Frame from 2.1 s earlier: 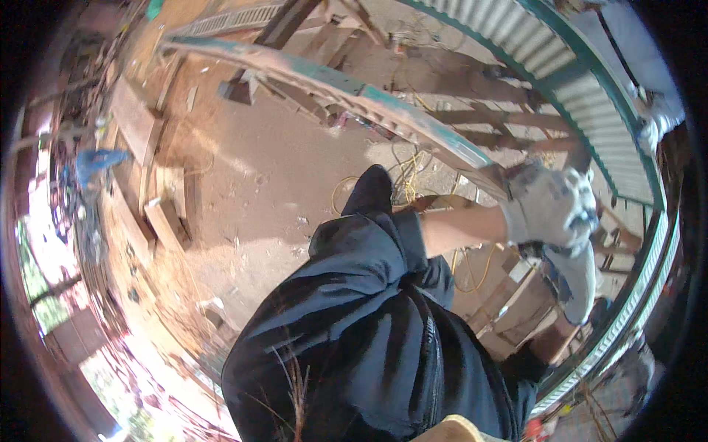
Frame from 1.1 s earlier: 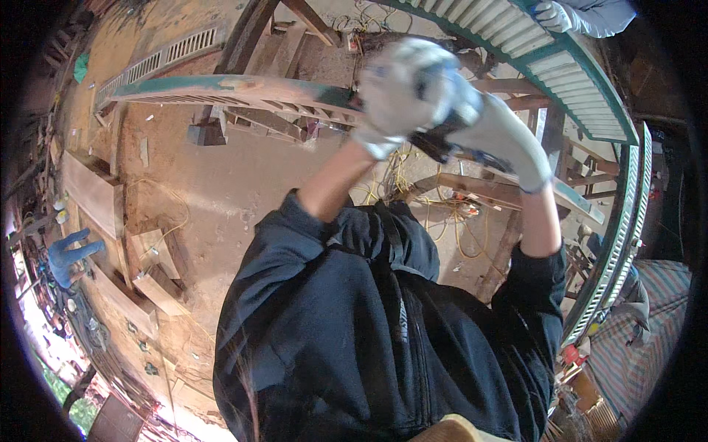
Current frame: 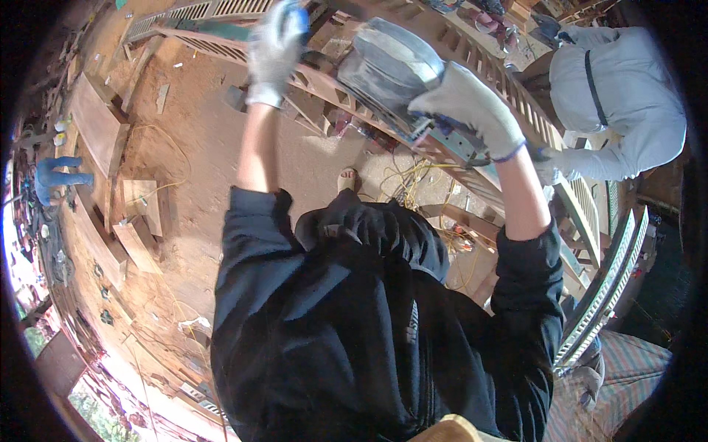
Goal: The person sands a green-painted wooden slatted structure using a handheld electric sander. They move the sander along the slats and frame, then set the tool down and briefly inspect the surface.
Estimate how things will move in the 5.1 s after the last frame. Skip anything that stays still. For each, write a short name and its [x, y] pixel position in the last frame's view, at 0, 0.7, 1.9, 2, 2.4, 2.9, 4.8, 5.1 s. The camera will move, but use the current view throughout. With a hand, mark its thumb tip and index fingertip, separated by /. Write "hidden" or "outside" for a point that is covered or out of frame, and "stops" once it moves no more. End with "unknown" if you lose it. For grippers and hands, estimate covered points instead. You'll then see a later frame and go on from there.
grey-blue electric sander: [389, 73] [373, 74] [423, 104] [420, 104] [358, 59] [451, 114] [275, 16] [395, 59]
left hand: [301, 16]/[303, 6] [275, 28]/[271, 24] [278, 24]/[272, 26] [278, 24]/[272, 26] [277, 25]/[272, 25] [276, 27]/[273, 27] outside [419, 17]/[425, 33]
right hand: [415, 106]/[435, 90] [409, 105]/[410, 71] [439, 131]/[447, 93] [436, 135]/[442, 92] [400, 90]/[401, 64] [474, 148]/[484, 116] [275, 27]/[297, 18] [379, 84]/[412, 68]

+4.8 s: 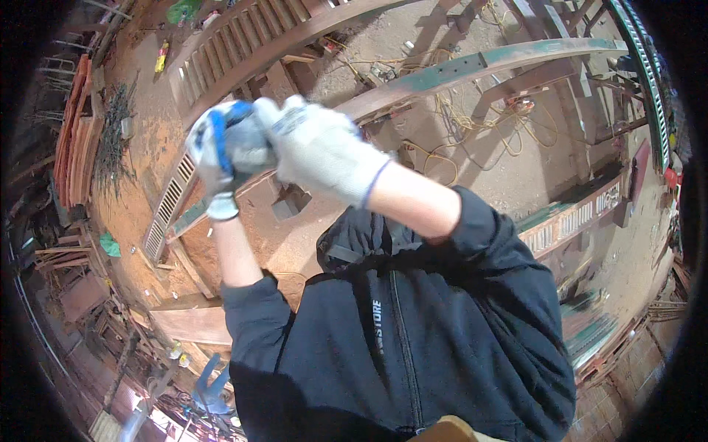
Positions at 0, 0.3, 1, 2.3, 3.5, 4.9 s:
grey-blue electric sander: [250, 144] [366, 67] [304, 95] [378, 108] [368, 129] [285, 111]
left hand: [207, 120]/[219, 110] [337, 23]/[354, 25] [273, 46]/[292, 49] [284, 161]/[274, 139] [277, 157]/[272, 139] [280, 133]/[254, 97]
right hand: [265, 151]/[268, 127] [380, 95]/[380, 57] [328, 117]/[313, 72] [382, 145]/[397, 113] [376, 166]/[388, 152] [333, 101]/[323, 84]

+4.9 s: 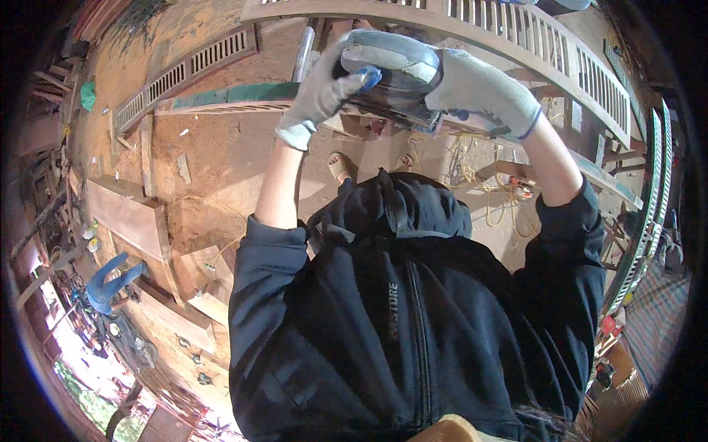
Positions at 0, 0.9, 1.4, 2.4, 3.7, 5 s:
grey-blue electric sander: [391, 73] [480, 124] [478, 107] [481, 91] [452, 182] [331, 61]
left hand: [384, 88]/[369, 40] [479, 165]/[436, 93] [475, 156]/[436, 90] [473, 148]/[437, 79] [447, 202]/[427, 145] [347, 92]/[315, 50]
right hand: [437, 98]/[432, 77] [498, 155]/[476, 99] [503, 141]/[482, 82] [514, 132]/[493, 87] [462, 204]/[457, 146] [366, 83]/[344, 40]

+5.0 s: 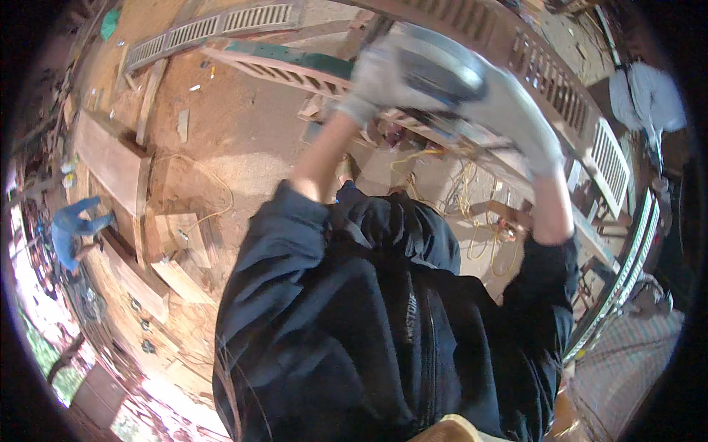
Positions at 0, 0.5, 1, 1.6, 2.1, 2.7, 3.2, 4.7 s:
grey-blue electric sander: [434, 71] [451, 89] [356, 55] [440, 86] [351, 49] [523, 142] [437, 81] [258, 30]
left hand: [435, 105]/[415, 52] [448, 133]/[429, 58] [366, 89]/[357, 45] [439, 125]/[431, 60] [360, 84]/[346, 32] [510, 172]/[512, 100] [420, 111]/[419, 43] [234, 65]/[233, 16]
right hand: [464, 106]/[458, 59] [472, 120]/[467, 85] [401, 79]/[399, 59] [462, 121]/[455, 80] [388, 67]/[391, 49] [521, 170]/[528, 145] [445, 113]/[455, 86] [280, 49]/[288, 30]

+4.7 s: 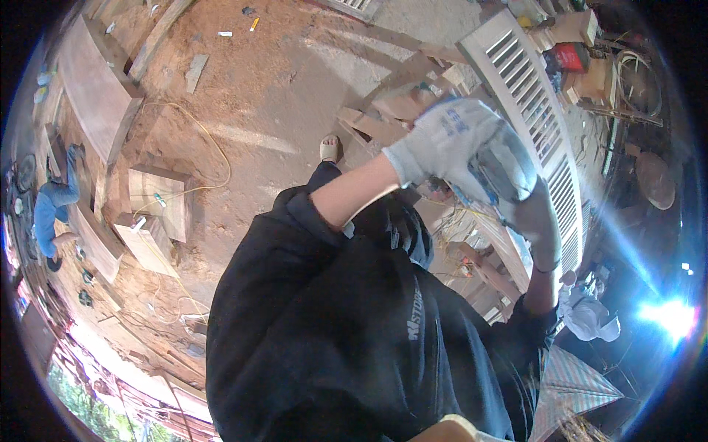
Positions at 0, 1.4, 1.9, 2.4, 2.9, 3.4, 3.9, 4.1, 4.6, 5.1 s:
grey-blue electric sander: [502, 164] [504, 163] [506, 154] [499, 141] [512, 161] [506, 176] [511, 183] [511, 197] [501, 172] [524, 201]
left hand: [484, 201]/[500, 131] [487, 196]/[497, 120] [488, 189]/[495, 114] [481, 182]/[485, 97] [488, 177]/[500, 121] [489, 205]/[501, 145] [489, 220]/[505, 152] [490, 226]/[504, 159] [485, 206]/[493, 141] [502, 228]/[516, 167]
right hand: [501, 193]/[508, 170] [493, 185]/[498, 164] [499, 199]/[500, 156] [493, 182]/[490, 144] [504, 195]/[505, 161] [503, 210]/[512, 164] [498, 218]/[511, 172] [495, 221]/[511, 172] [493, 223]/[511, 175] [501, 218]/[517, 182]

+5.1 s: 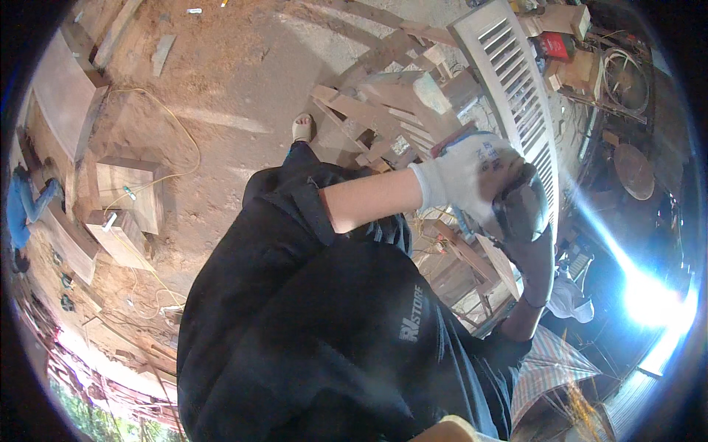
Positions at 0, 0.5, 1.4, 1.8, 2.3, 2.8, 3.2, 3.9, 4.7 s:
grey-blue electric sander: [520, 207] [519, 195] [491, 152] [512, 224] [480, 149] [507, 197] [503, 211] [494, 191] [503, 194]
left hand: [497, 234]/[515, 173] [505, 211]/[517, 159] [483, 194]/[500, 117] [496, 244]/[523, 191] [457, 190]/[492, 117] [488, 220]/[518, 155] [406, 126]/[406, 65] [390, 98]/[380, 47] [471, 123]/[475, 84]
right hand: [495, 221]/[512, 185] [501, 210]/[510, 167] [485, 193]/[498, 162] [492, 233]/[504, 203] [484, 179]/[501, 158] [489, 225]/[508, 197] [495, 247]/[510, 228] [494, 232]/[514, 206] [502, 224]/[511, 211]

